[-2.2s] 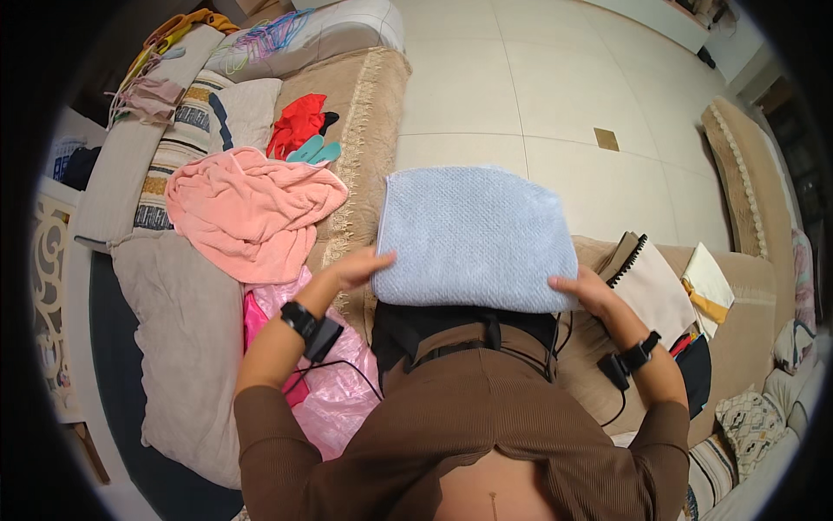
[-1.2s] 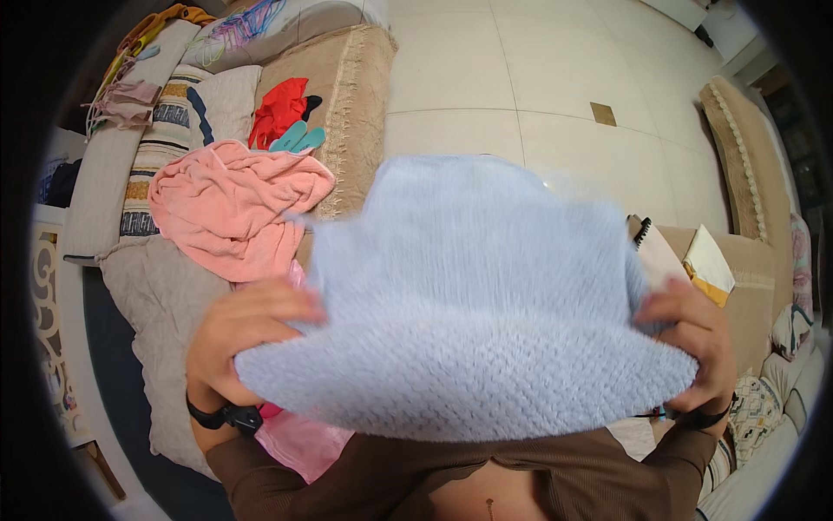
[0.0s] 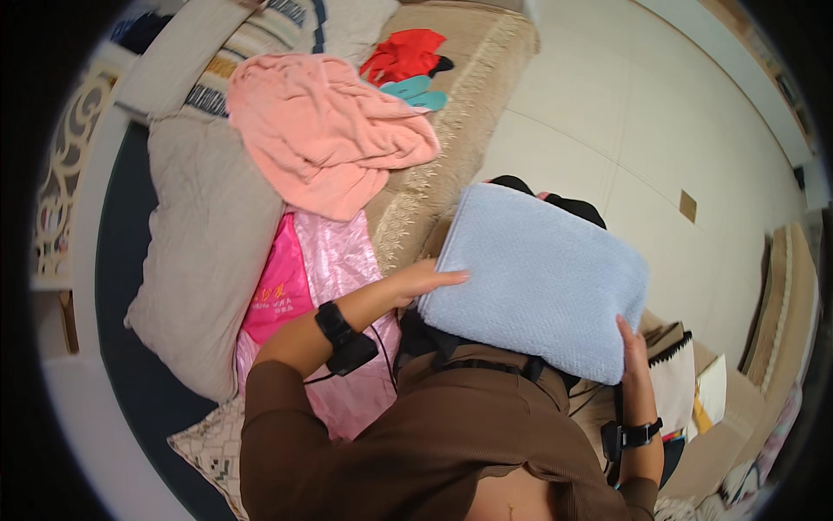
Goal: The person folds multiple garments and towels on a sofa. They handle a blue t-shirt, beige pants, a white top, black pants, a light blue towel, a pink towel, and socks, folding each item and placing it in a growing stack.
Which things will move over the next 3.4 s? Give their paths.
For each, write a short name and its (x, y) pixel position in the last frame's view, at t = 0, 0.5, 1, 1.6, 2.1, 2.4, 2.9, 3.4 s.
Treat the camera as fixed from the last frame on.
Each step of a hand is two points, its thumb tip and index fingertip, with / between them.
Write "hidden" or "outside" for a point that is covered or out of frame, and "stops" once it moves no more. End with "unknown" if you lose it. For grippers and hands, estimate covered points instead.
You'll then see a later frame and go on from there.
light blue towel: (534, 280) (542, 250) (523, 34) (461, 16) (449, 2) stops
pink towel: (328, 130) (328, 130) (328, 130) (328, 130) (323, 125) (337, 119) (371, 151) (390, 166)
left hand: (467, 274)/(471, 265) (476, 254)/(478, 240) (426, 26)/(437, 38) (396, 55)/(387, 50) (286, 125)/(270, 128) (380, 212)/(377, 177) (352, 140)/(370, 128) (391, 163)/(386, 127)
right hand: (623, 316)/(611, 317) (623, 293)/(614, 296) (628, 87)/(622, 94) (510, 39)/(528, 48) (499, 52)/(492, 53) (392, 89)/(379, 113) (425, 224)/(406, 194) (411, 102)/(399, 101)

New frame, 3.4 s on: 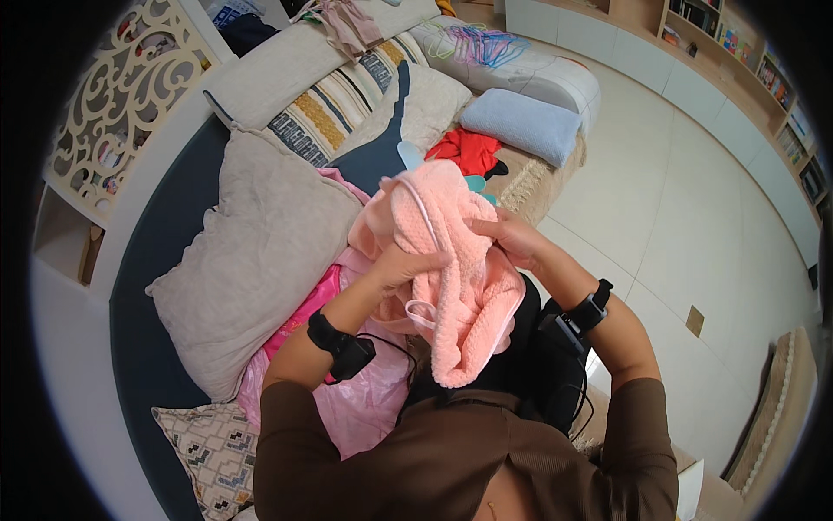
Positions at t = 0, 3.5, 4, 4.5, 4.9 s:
pink towel: (442, 260) (696, 229) (673, 217) (677, 220) (712, 212)
left hand: (445, 260)/(446, 227) outside/(576, 1) outside outside outside

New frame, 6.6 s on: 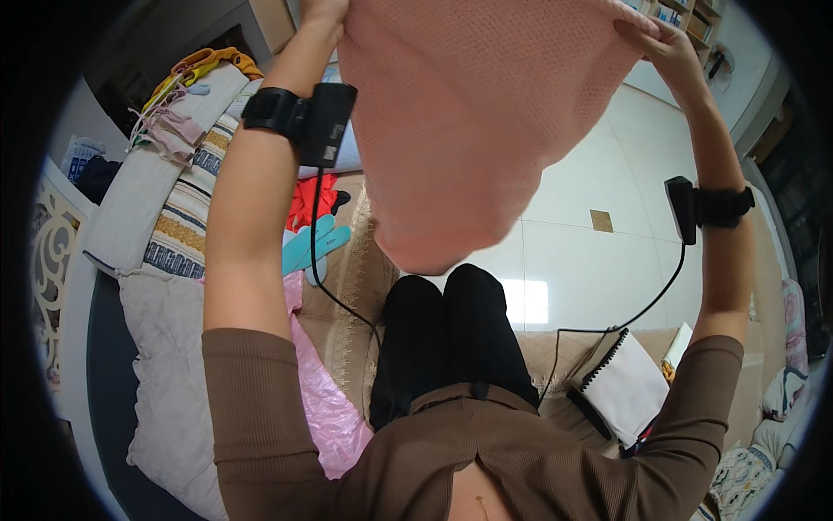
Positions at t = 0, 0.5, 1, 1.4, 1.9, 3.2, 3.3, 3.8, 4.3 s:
pink towel: (469, 111) (471, 133) (487, 71) (453, 400) (463, 335) (456, 332) (458, 324) (461, 333) (432, 252)
left hand: outside (354, 5)/(366, 20) (253, 68)/(286, 52) (302, 425)/(318, 418) (383, 348)/(391, 346) (355, 305)/(363, 292) (395, 314)/(397, 306) (396, 348)/(395, 345) (354, 251)/(371, 255)
right hand: (628, 27)/(625, 23) (580, 28)/(576, 29) (692, 122)/(687, 80) (623, 451)/(612, 438) (537, 367)/(540, 343) (566, 294)/(562, 279) (526, 300)/(531, 289) (530, 334)/(522, 341) (529, 233)/(522, 235)

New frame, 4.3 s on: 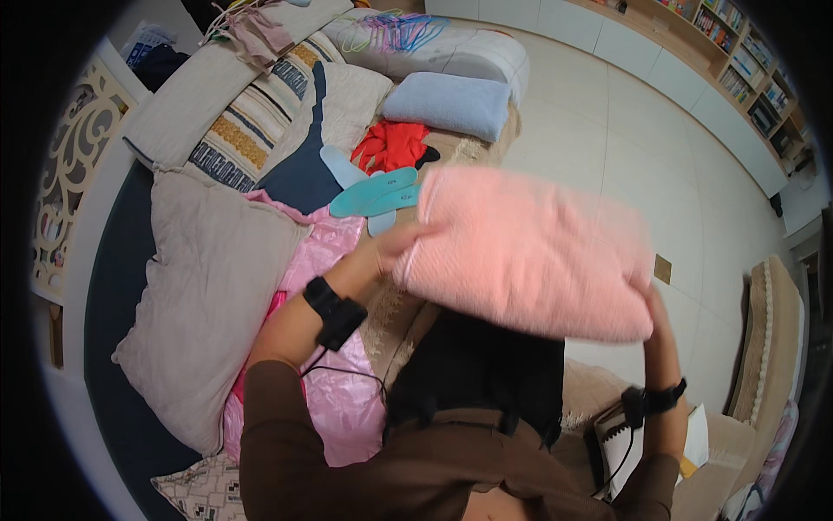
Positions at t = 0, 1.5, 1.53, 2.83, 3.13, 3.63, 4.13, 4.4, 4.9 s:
pink towel: (525, 254) (447, 89) stops
pair of teal insoles: (375, 193) (377, 195) (378, 195) (402, 220) (421, 213) (373, 237) (377, 222) (368, 207) (371, 221)
pair of light blue insoles: (380, 223) (380, 223) (382, 223) (351, 171) (344, 165) (408, 261) (376, 225) (392, 235) (378, 254)
left hand: (443, 223)/(456, 232) (376, 242)/(376, 241) (377, 240)/(378, 238) (352, 188)/(348, 193) (339, 186)/(331, 187) (392, 259)/(389, 250) (360, 241)/(350, 240) (383, 230)/(387, 228) (371, 252)/(342, 242)
right hand: (627, 274)/(615, 270) (408, 177)/(417, 181) (409, 175)/(417, 180) (417, 234)/(428, 218) (435, 218)/(432, 204) (407, 238)/(395, 225) (409, 232)/(398, 212) (394, 228)/(399, 227) (393, 160)/(396, 154)

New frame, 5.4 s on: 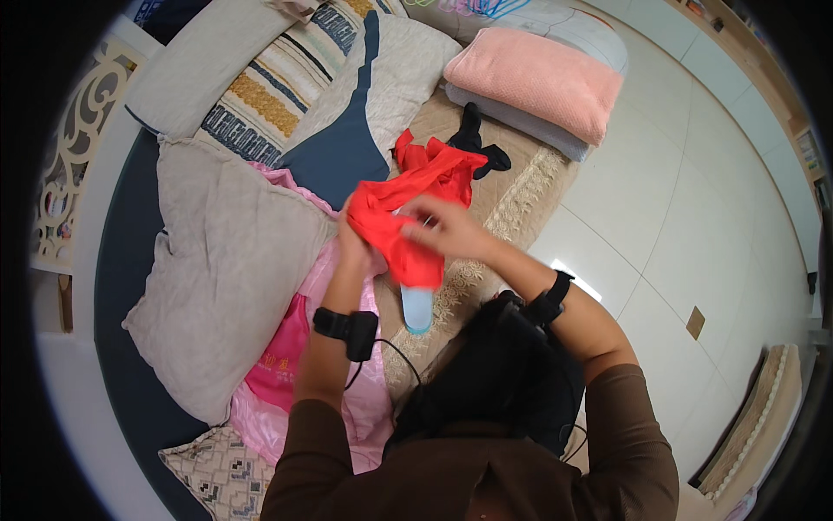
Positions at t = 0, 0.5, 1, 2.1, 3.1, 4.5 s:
red cloth: (414, 208) (357, 197) (354, 207) (411, 299) (423, 232) (446, 210)
pair of black socks: (476, 143) (476, 143) (476, 143) (476, 143) (465, 151) (604, 313)
left hand: (367, 198)/(372, 188) (282, 203)/(296, 193) (234, 195)/(243, 185) (351, 318)/(354, 265) (404, 208)/(403, 197) (570, 305)/(572, 284)
right hand: (413, 232)/(412, 214) (463, 173)/(469, 166) (532, 156)/(526, 152) (414, 261)/(409, 255) (464, 160)/(461, 147) (646, 311)/(641, 308)

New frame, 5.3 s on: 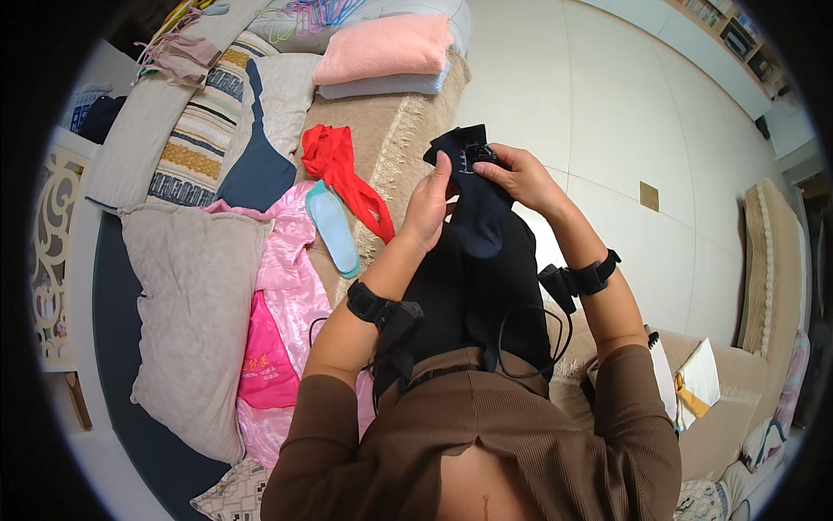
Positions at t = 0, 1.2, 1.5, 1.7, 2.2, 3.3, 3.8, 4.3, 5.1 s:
pair of black socks: (471, 189) (516, 191) (523, 190) (524, 200) (513, 202) (503, 197) (495, 213) (518, 213) (642, 391)
left hand: (448, 158)/(469, 163) (523, 191)/(529, 176) (516, 211)/(524, 189) (517, 216)/(525, 193) (505, 200)/(500, 184) (508, 204)/(501, 179) (473, 194)/(485, 182) (503, 199)/(520, 191) (611, 317)/(610, 325)
right hand: (476, 165)/(471, 161) (555, 238)/(563, 214) (531, 237)/(532, 224) (531, 213)/(539, 204) (520, 224)/(530, 210) (514, 228)/(515, 219) (522, 201)/(524, 208) (536, 192)/(506, 190) (648, 390)/(653, 386)

